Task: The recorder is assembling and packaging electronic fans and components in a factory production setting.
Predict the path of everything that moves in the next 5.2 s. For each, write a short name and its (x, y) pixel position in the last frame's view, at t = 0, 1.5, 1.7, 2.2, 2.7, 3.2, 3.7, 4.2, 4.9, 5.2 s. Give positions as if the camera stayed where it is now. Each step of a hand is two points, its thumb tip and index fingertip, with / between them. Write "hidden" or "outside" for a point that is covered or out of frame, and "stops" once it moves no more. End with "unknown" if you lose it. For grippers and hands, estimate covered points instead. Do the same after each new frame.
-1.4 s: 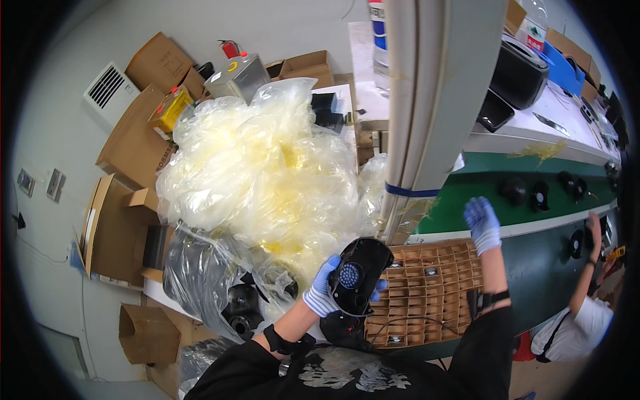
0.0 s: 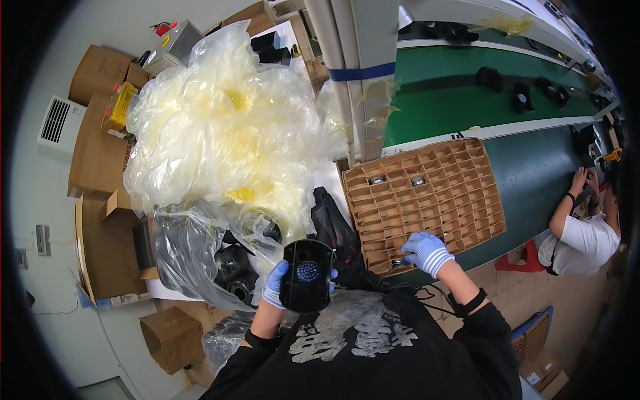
black plastic housing: (307, 275) (318, 290) (317, 288) (310, 270) (325, 268) (339, 269) (349, 263) (353, 260) (360, 244) (356, 241)
small round speaker with wires: (398, 263) hidden hidden (445, 197) (349, 295) (334, 280) (344, 270) (348, 267) (359, 242) (356, 235)
left hand: (283, 261)/(326, 254) (303, 269)/(343, 264) (302, 265)/(341, 258) (295, 246)/(335, 237) (305, 245)/(339, 239) (324, 245)/(352, 237) (330, 242)/(357, 234) (328, 236)/(360, 231) (334, 224)/(368, 222) (333, 224)/(364, 220)
right hand: (410, 258)/(407, 252) (409, 226)/(400, 215) (410, 216)/(405, 206) (452, 192)/(429, 177) (357, 298)/(355, 260) (347, 287)/(349, 267) (357, 277)/(357, 260) (361, 277)/(363, 259) (368, 264)/(376, 242) (368, 263)/(373, 242)

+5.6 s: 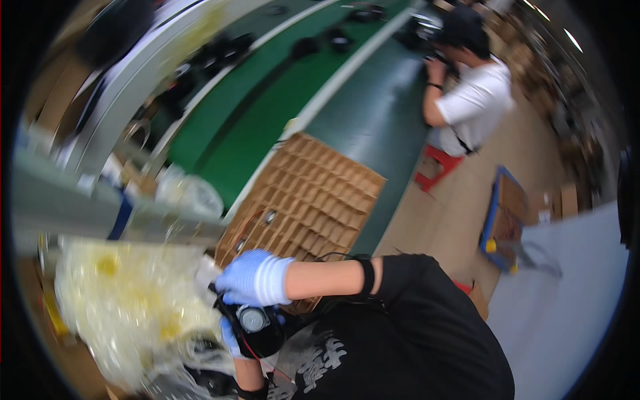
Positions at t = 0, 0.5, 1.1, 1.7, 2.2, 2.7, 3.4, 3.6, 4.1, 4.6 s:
black plastic housing: (250, 318) (259, 256) (278, 101) (290, 88) stops
small round speaker with wires: (252, 319) (260, 257) (279, 104) (290, 88) stops
nearly empty cardboard divider tray: (300, 215) (300, 215) (300, 215) (297, 225) (304, 216) (303, 213) (320, 215) (338, 225) (341, 226) (345, 224)
black bag with strap and cables: (217, 317) (217, 317) (217, 317) (217, 317) (249, 316) (261, 323) (266, 337) (287, 361) (304, 353) (315, 356)
left hand: (217, 317)/(245, 293) (222, 280)/(255, 270) (238, 330)/(250, 314) (299, 334)/(287, 312) (298, 324)/(286, 310) (276, 329)/(267, 299) (281, 326)/(270, 318) (293, 344)/(280, 337) (309, 351)/(293, 343) (318, 352)/(300, 346)
right hand: (233, 295)/(229, 286) (264, 225)/(254, 224) (294, 109)/(295, 111) (329, 146)/(330, 134) (357, 229)/(375, 212) (333, 255)/(343, 242) (364, 259)/(369, 239) (378, 274)/(385, 252) (369, 262)/(374, 257) (372, 266)/(379, 255)

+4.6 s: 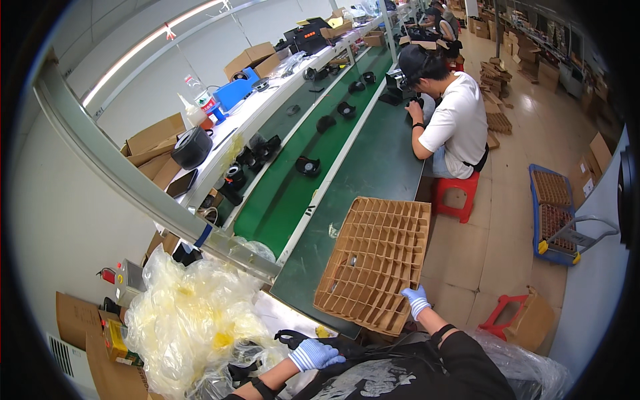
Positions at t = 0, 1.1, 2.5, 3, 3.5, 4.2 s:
nearly empty cardboard divider tray: (374, 263) (529, 265) (527, 204) (535, 190) (545, 194) (555, 189)
black bag with strap and cables: (330, 352) (416, 315) (483, 231) (510, 207) (523, 184) (525, 159)
left hand: (342, 359)/(327, 357) (434, 320)/(418, 312) (505, 213)/(494, 214) (528, 183)/(519, 182) (539, 158)/(530, 157) (544, 141)/(542, 139)
right hand: (401, 290)/(412, 283) (526, 310)/(531, 304) (538, 224)/(539, 225) (549, 200)/(548, 203) (554, 200)/(554, 208) (551, 203)/(550, 214)

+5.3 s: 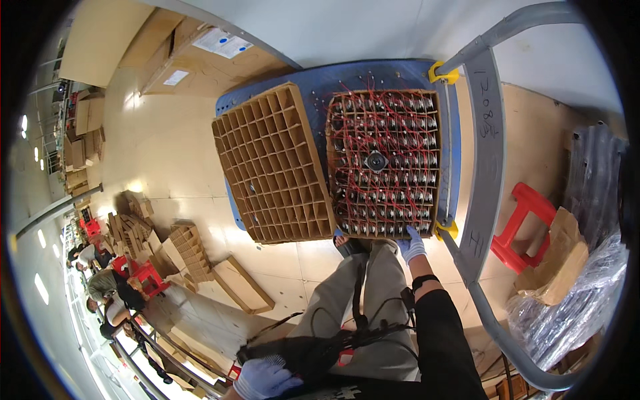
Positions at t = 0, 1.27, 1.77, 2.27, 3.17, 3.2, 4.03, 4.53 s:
black bag with strap and cables: (295, 360) (405, 186) (414, 194) (414, 194) (414, 194) (414, 194) (407, 196) (406, 191)
cardboard tray full of wired speakers: (383, 164) (383, 164) (383, 164) (391, 159) (385, 158) (398, 163) (384, 162) (383, 160)
left hand: (292, 380)/(287, 374) (408, 217)/(409, 204) (375, 85)/(358, 87) (381, 80)/(359, 81) (395, 93)/(372, 92) (402, 97)/(379, 94) (394, 99)/(374, 101) (391, 110)/(370, 103)
right hand: (408, 226)/(407, 225) (409, 226)/(395, 224) (428, 245)/(402, 235) (416, 233)/(403, 223) (402, 240)/(405, 241) (404, 246)/(410, 245) (387, 260)/(388, 255) (383, 277)/(381, 270)

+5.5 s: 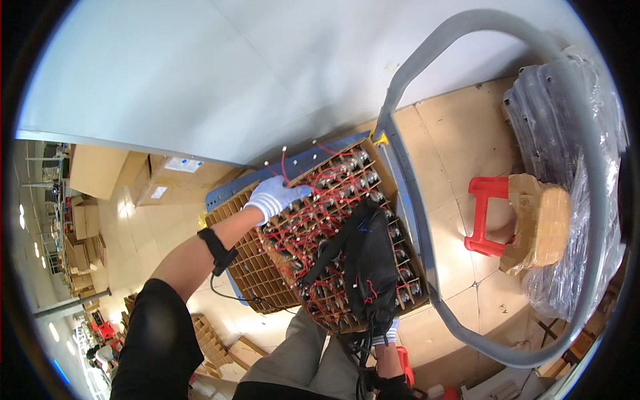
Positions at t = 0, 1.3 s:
black bag with strap and cables: (368, 265) outside
cardboard tray full of wired speakers: (340, 238) (400, 361)
left hand: (306, 193)/(281, 195) (359, 332)/(327, 310)
right hand: (383, 310)/(380, 301) (421, 380)/(427, 371)

